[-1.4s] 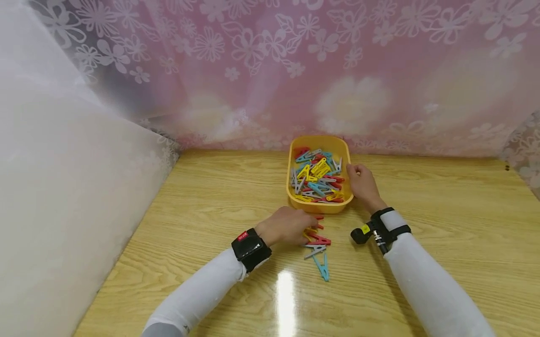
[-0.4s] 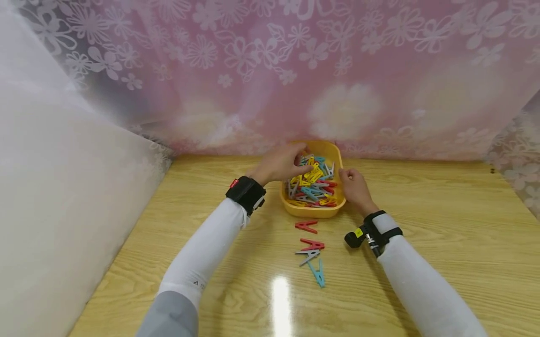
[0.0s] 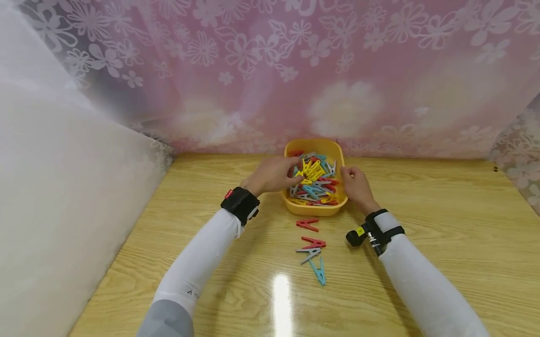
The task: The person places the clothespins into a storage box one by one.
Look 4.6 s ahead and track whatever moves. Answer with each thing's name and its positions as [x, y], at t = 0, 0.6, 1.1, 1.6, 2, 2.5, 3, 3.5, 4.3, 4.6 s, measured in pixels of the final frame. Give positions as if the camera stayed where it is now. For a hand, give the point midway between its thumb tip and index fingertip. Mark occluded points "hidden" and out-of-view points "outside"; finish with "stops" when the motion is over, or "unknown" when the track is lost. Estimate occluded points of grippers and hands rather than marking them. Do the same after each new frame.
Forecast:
red clothespin: [308, 225] [308, 225] [315, 226] [312, 223] [309, 172] hidden hidden hidden hidden hidden
red clothespin: [314, 243] [314, 243] [314, 243] [314, 243] [314, 243] [314, 243] [314, 243] [314, 243] [313, 238] [307, 193]
left hand: [306, 177] [305, 225] [315, 229] [317, 228] [320, 181] [319, 158] [314, 190] [302, 240] [306, 239] [308, 200]

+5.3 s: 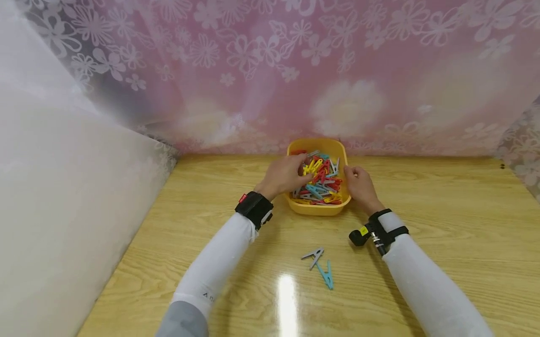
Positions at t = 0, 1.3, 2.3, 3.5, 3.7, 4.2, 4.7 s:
light blue clothespin: [327, 275] [327, 275] [327, 275] [327, 275] [324, 275] [324, 231] hidden
left hand: [314, 173] [304, 258] [310, 167] [326, 264] [327, 268] [320, 231] [316, 160]

